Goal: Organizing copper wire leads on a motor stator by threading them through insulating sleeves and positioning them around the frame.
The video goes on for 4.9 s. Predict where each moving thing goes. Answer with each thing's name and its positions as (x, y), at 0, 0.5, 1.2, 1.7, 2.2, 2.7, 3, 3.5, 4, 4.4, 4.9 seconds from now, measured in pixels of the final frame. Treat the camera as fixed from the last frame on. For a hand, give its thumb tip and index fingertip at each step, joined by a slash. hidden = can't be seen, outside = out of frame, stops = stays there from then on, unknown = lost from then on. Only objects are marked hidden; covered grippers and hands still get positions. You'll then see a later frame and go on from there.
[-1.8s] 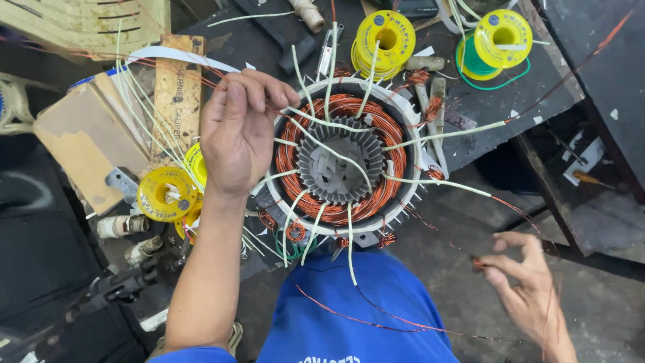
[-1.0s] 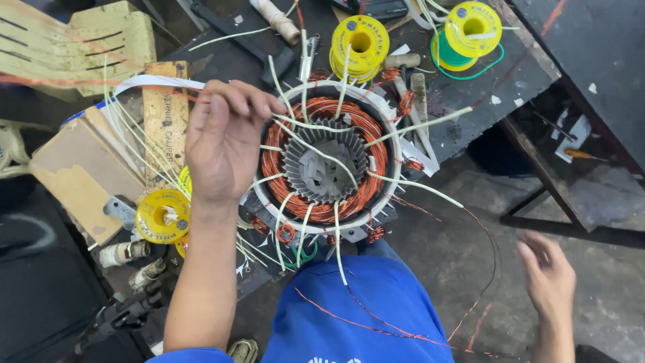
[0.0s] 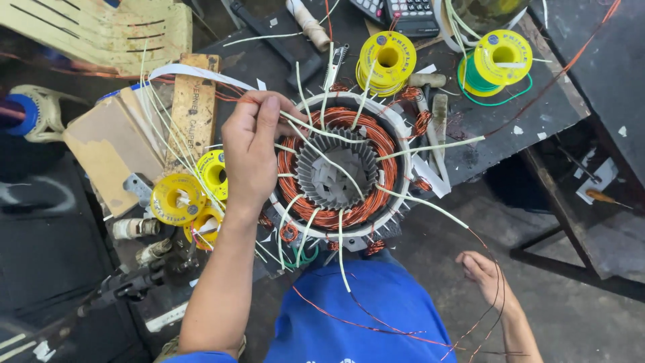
bunch of white-sleeved copper leads: (290, 118) (288, 118) (300, 135) (304, 142) (285, 158) (272, 178) (259, 167) (253, 162) (298, 122) (296, 101) (236, 112)
coiled bare copper wire tail: (458, 258) (421, 247) (443, 269) hidden hidden hidden hidden hidden hidden hidden hidden
left hand: (273, 99)/(290, 109) (272, 103)/(273, 88) (462, 241)/(496, 212) (324, 152)/(296, 112) (297, 182)/(268, 134) (287, 216)/(257, 176) (248, 190)/(239, 143) (242, 191)/(245, 188) (370, 294)/(344, 250) (306, 283)/(235, 259) (286, 154)/(237, 85)
right hand: (463, 257)/(455, 265) (429, 243)/(419, 246) (432, 259)/(428, 251) (482, 188)/(473, 177) (347, 29)/(351, 25) (278, 89)/(284, 11) (247, 148)/(211, 64) (271, 158)/(195, 102) (233, 121)/(201, 50) (242, 109)/(220, 54) (193, 73)/(219, 87)

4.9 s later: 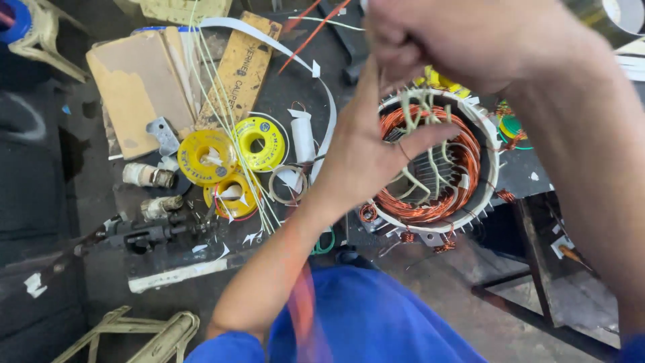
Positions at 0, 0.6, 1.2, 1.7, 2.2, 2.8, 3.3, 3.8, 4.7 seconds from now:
bunch of white-sleeved copper leads: (403, 71) (353, 117) (358, 100) (365, 86) (371, 79) (370, 73) (371, 76) (369, 66) (368, 63)
left hand: (448, 124)/(393, 46) (346, 72)/(373, 92) (358, 56)/(383, 81) (368, 45)/(390, 72) (374, 36)/(397, 64) (375, 31)/(395, 66) (372, 34)/(391, 65) (374, 29)/(390, 60) (374, 28)/(391, 57)
right hand: (381, 18)/(412, 39) (524, 134)/(508, 116) (478, 165)/(456, 151) (449, 188)/(446, 175) (485, 149)/(441, 134) (481, 137)/(434, 133) (452, 112)/(417, 113) (516, 180)/(495, 162) (478, 193)/(441, 176)

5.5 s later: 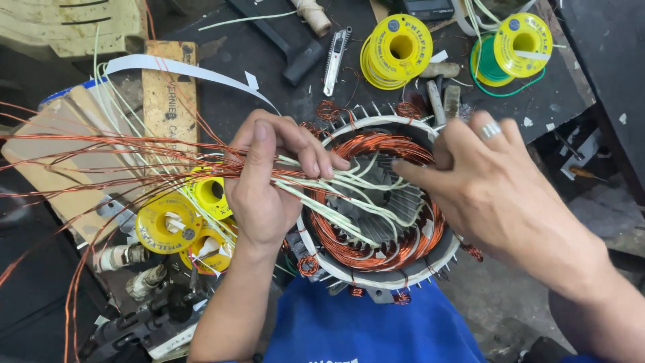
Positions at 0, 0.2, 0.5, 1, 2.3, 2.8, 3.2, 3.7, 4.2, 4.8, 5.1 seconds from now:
bunch of white-sleeved copper leads: (278, 171) (278, 173) (281, 172) (289, 151) (311, 116) (291, 131) (266, 198) (267, 247) (267, 262) (271, 261) (270, 258)
left hand: (264, 126)/(302, 146) (266, 128)/(303, 147) (271, 126)/(306, 146) (285, 102)/(318, 125) (322, 63)/(355, 90) (295, 79)/(327, 99) (250, 150)/(283, 157) (235, 219)/(269, 219) (235, 240)/(273, 238) (237, 243)/(273, 239) (240, 238)/(274, 235)
right hand: (428, 183)/(395, 167) (394, 161)/(373, 167) (437, 169)/(403, 158) (489, 199)/(447, 180) (510, 226)/(467, 206) (506, 233)/(469, 200) (421, 293)/(395, 276) (432, 290)/(412, 264) (430, 287)/(408, 258) (460, 248)/(433, 224) (469, 237)/(439, 213)

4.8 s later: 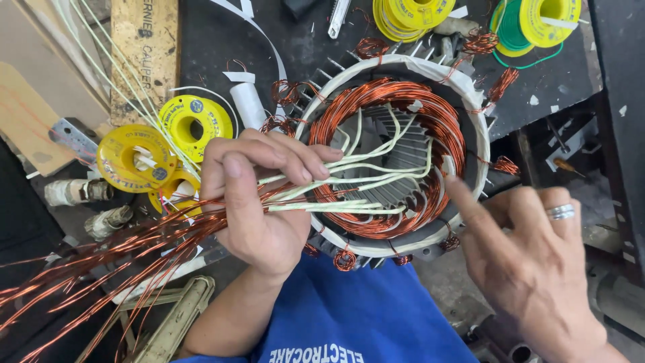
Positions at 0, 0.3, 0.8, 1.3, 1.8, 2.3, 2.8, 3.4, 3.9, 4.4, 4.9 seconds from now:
bunch of white-sleeved copper leads: (267, 196) (267, 193) (271, 165) (284, 114) (287, 83) (281, 78) (288, 56) (339, 102) stops
coiled bare copper wire tail: hidden hidden hidden hidden (437, 244) (458, 265) (434, 300) (419, 291) (421, 247) (416, 224) hidden
left hand: (231, 160)/(276, 164) (236, 154)/(278, 158) (247, 110)/(290, 127) (279, 45)/(309, 74) (282, 11)/(324, 42) (283, 2)/(317, 44) outside/(328, 23) (275, 223)/(266, 208) (445, 254)/(450, 241) (440, 248)/(445, 240) (417, 244)/(416, 227)
right hand: (470, 211)/(446, 182) (481, 201)/(455, 171) (491, 190)/(462, 168) (516, 221)/(531, 203) (436, 256)/(441, 240) (472, 284)/(451, 272) (459, 331)/(432, 309) (435, 349)/(426, 333) (425, 255)/(422, 247) (416, 231)/(415, 226) (441, 245)/(474, 215)

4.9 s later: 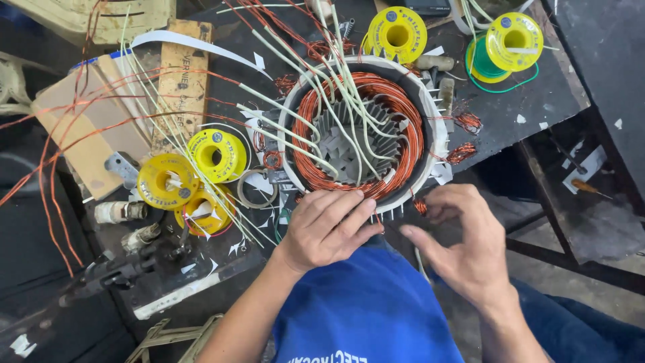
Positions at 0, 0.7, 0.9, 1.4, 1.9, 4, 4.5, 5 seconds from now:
coiled bare copper wire tail: (461, 153) (459, 159) (453, 179) (446, 213) (435, 224) hidden hidden hidden
coiled bare copper wire tail: (468, 122) (468, 122) (468, 122) (468, 122) (458, 186) (439, 202) stops
long bare copper wire strand: hidden hidden hidden hidden hidden (533, 206) (487, 155) (473, 162)
left hand: (382, 226)/(373, 205) (379, 224)/(370, 205) (373, 225)/(367, 202) (337, 217)/(340, 177) (329, 208)/(336, 169) (479, 159)/(482, 162) (469, 162)/(469, 164) (463, 163)/(450, 168)
right hand: (407, 229)/(432, 200) (468, 180)/(491, 152) (459, 196)/(464, 175) (464, 229)/(453, 213) (470, 220)/(474, 191) (584, 163)/(568, 139) (488, 166)/(476, 153) (474, 163)/(476, 196)

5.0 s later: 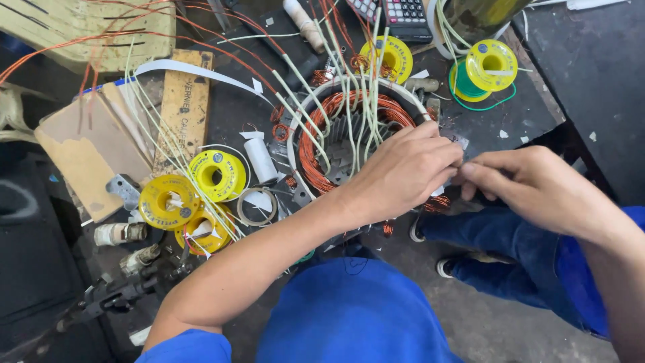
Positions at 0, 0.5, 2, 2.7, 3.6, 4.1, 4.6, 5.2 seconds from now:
long bare copper wire strand: (464, 169) (466, 184) (491, 136) (472, 155) (522, 129) (543, 157) (499, 188) (474, 190)
left hand: (455, 170)/(444, 174) (460, 180)/(461, 182) (462, 155)/(454, 149) (446, 136)/(446, 135) (455, 146)/(456, 142) (459, 147)/(450, 155) (449, 152)/(439, 158) (465, 189)/(453, 182)
right hand: (465, 171)/(469, 202) (478, 200)/(469, 194) (519, 119)/(531, 118) (491, 164)/(500, 165) (570, 135)/(574, 113) unknown

